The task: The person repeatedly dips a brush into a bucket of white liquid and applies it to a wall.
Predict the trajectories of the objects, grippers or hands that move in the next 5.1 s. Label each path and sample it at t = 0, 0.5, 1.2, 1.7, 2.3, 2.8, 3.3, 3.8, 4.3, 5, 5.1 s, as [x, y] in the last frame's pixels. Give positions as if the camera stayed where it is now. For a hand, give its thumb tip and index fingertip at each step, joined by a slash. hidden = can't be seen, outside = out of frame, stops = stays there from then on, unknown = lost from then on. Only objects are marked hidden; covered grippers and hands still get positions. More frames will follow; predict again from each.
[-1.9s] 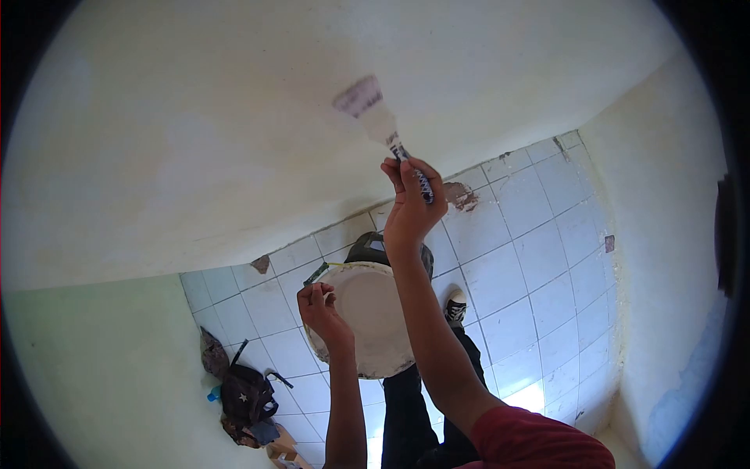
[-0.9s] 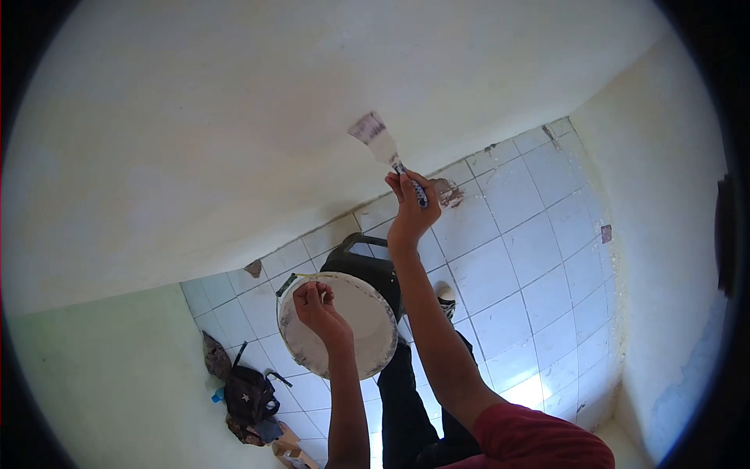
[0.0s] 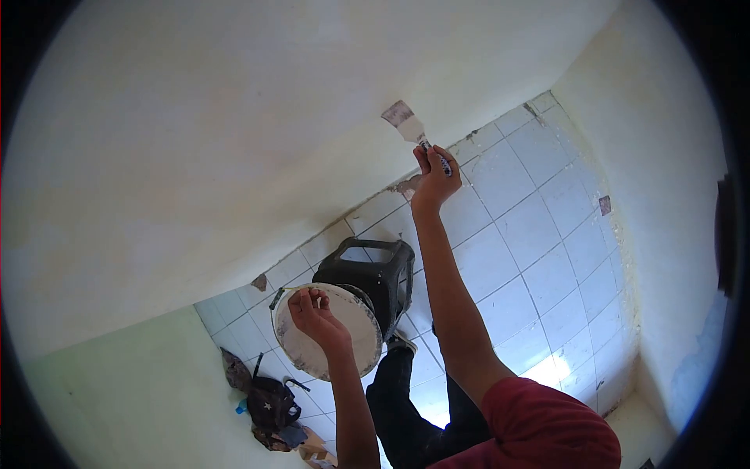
paint brush with patterned handle: [418, 138] [416, 100] [463, 56] [455, 84] [436, 96] [427, 69] [392, 53] [389, 160] [318, 148] [241, 240] [247, 275]
left hand: [304, 292]/[304, 296] [321, 281]/[320, 283] [323, 283]/[323, 287] [328, 283]/[328, 285] [314, 283]/[315, 286] [314, 286]/[315, 289] [304, 292]/[305, 295] [301, 295]/[302, 297] [289, 301]/[292, 306] [229, 355]/[237, 355] [229, 360]/[236, 359]
right hand: [432, 150]/[433, 146] [441, 128]/[441, 122] [493, 98]/[492, 91] [468, 100]/[469, 96] [445, 121]/[448, 115] [456, 99]/[457, 94] [432, 88]/[431, 79] [403, 172]/[402, 165] [350, 175]/[344, 159] [268, 266]/[264, 250] [279, 302]/[277, 289]

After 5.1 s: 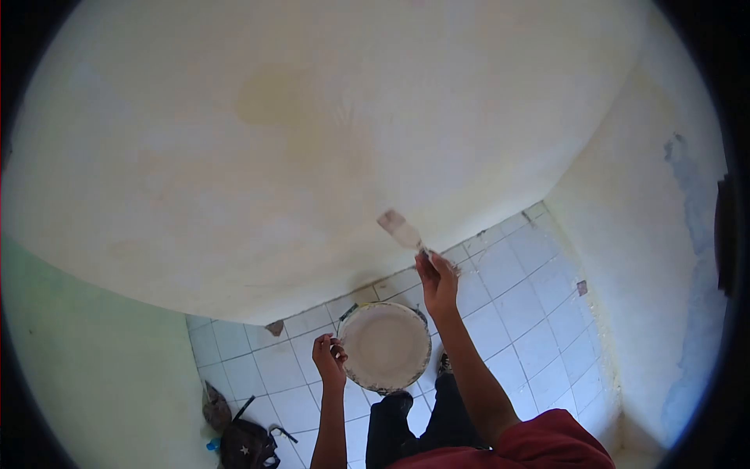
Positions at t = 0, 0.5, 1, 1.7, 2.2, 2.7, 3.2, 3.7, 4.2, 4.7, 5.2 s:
paint brush with patterned handle: [416, 244] [424, 346] [399, 363] [379, 366] [378, 365] [379, 363] [386, 364] [383, 361] [382, 357] [386, 361] [380, 361]
left hand: [326, 336]/[331, 337] [339, 374]/[334, 366] [353, 384]/[344, 376] [353, 380]/[344, 375] [347, 375]/[336, 367] [348, 373]/[340, 370] stops
right hand: [436, 258]/[432, 254] [438, 348]/[436, 347] [406, 362]/[405, 361] [384, 368]/[384, 364] [378, 366]/[380, 363] [378, 364]/[381, 364] [390, 362]/[391, 361] [390, 354]/[385, 355] [389, 359]/[387, 353] [393, 352]/[394, 353] [382, 353]/[386, 355]

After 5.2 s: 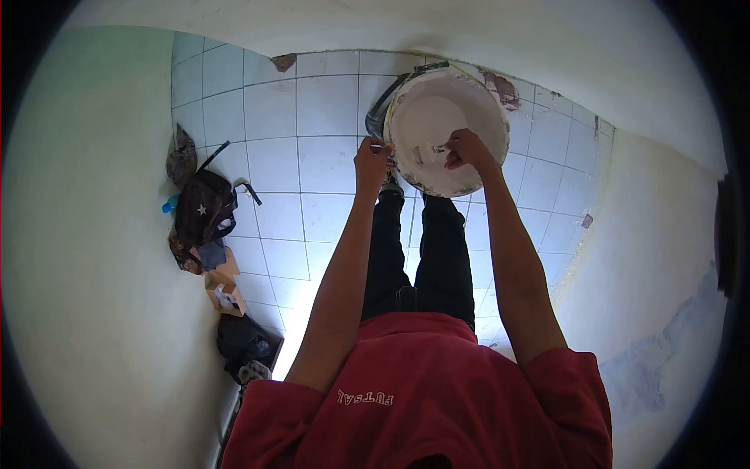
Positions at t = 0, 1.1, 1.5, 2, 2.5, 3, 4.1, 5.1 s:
paint brush with patterned handle: [437, 150] [458, 139] [444, 162] [438, 154] [436, 152] [456, 142] [428, 151] [481, 163]
left hand: [393, 147]/[385, 145] [393, 146]/[386, 145] [393, 147]/[386, 145] [393, 148]/[385, 145] [393, 147]/[385, 145] [394, 147]/[386, 146] [393, 146]/[386, 146] [416, 148]/[404, 142]
right hand: [447, 142]/[448, 147] [455, 141]/[459, 135] [457, 155]/[451, 157] [448, 153]/[443, 149] [444, 156]/[438, 151] [459, 150]/[461, 146] [440, 152]/[432, 146] [482, 160]/[481, 161]

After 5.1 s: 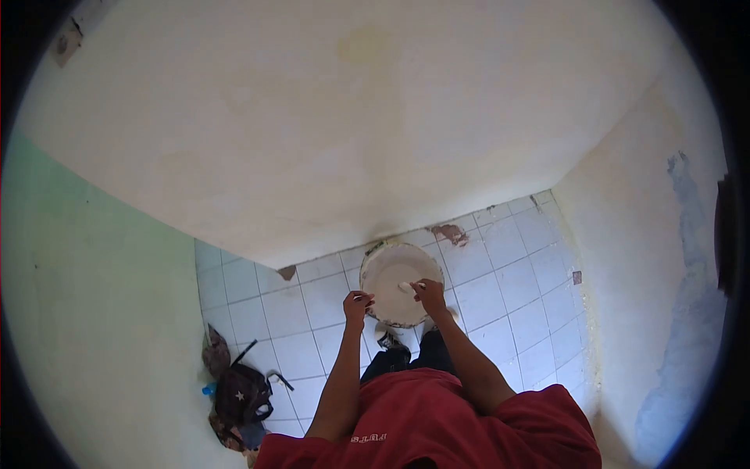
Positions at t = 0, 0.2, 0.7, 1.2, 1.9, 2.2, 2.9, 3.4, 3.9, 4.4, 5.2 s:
paint brush with patterned handle: [412, 287] [417, 286] [416, 284] [422, 264] [445, 109] [427, 2] [419, 4] [408, 120] [419, 3] [410, 142] [421, 64]
left hand: [373, 295]/[366, 295] [374, 284]/[366, 281] [383, 272]/[378, 270] [396, 231]/[394, 240] [413, 216]/[410, 226] [428, 216]/[424, 226] unknown
right hand: [411, 285]/[413, 286] [415, 289]/[420, 286] [416, 287]/[417, 282] [428, 279]/[424, 268] [457, 154]/[453, 135] [435, 52]/[434, 32] [428, 46]/[421, 23] [416, 143]/[411, 135] [432, 39]/[422, 21] [418, 162]/[411, 157] [433, 93]/[423, 82]

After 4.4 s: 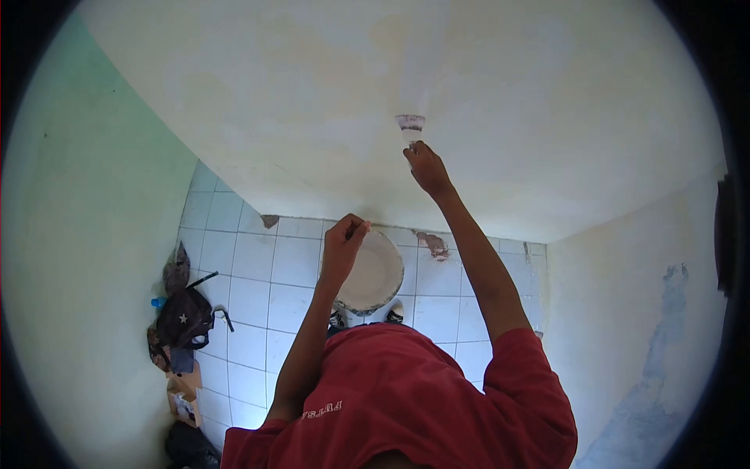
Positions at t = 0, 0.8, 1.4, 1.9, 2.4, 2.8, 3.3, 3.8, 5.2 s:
paint brush with patterned handle: [412, 138] [442, 67] [464, 13] [439, 131] outside [404, 66] outside [388, 107] outside
right hand: [414, 159]/[408, 153] [444, 98]/[437, 84] [473, 44]/[462, 20] [442, 157]/[437, 147] [470, 37]/[459, 9] [402, 96]/[396, 88] [427, 25]/[404, 4] [394, 130]/[387, 119] [406, 18]/[390, 4]

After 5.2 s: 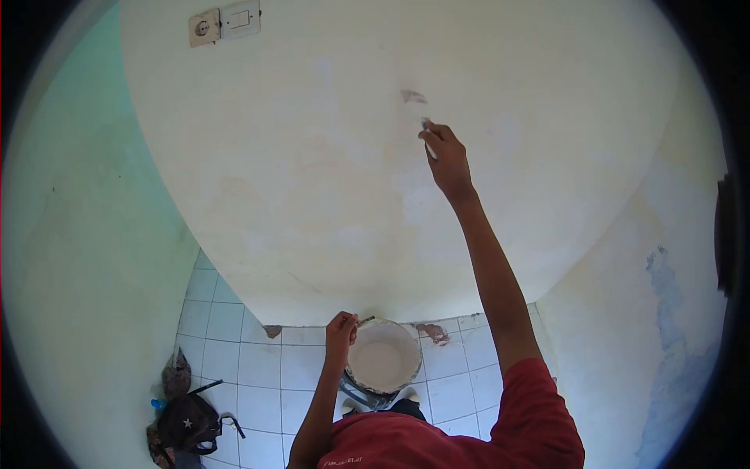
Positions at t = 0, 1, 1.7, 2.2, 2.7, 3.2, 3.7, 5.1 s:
paint brush with patterned handle: [422, 117] [408, 225] [420, 167] [432, 235] [439, 220] [422, 267] [440, 225] [400, 265]
left hand: [356, 315]/[357, 324] [372, 303]/[375, 312] [360, 313]/[363, 321] [382, 326]/[384, 334] [399, 336]/[401, 343] [365, 345]/[362, 347] [356, 352]/[346, 348] [337, 358]/[332, 353]
right hand: [430, 144]/[423, 135] [413, 240]/[408, 234] [424, 192]/[420, 184] [437, 253]/[433, 247] [441, 242]/[441, 239] [427, 284]/[425, 280] [441, 243]/[442, 241] [405, 282]/[401, 279]

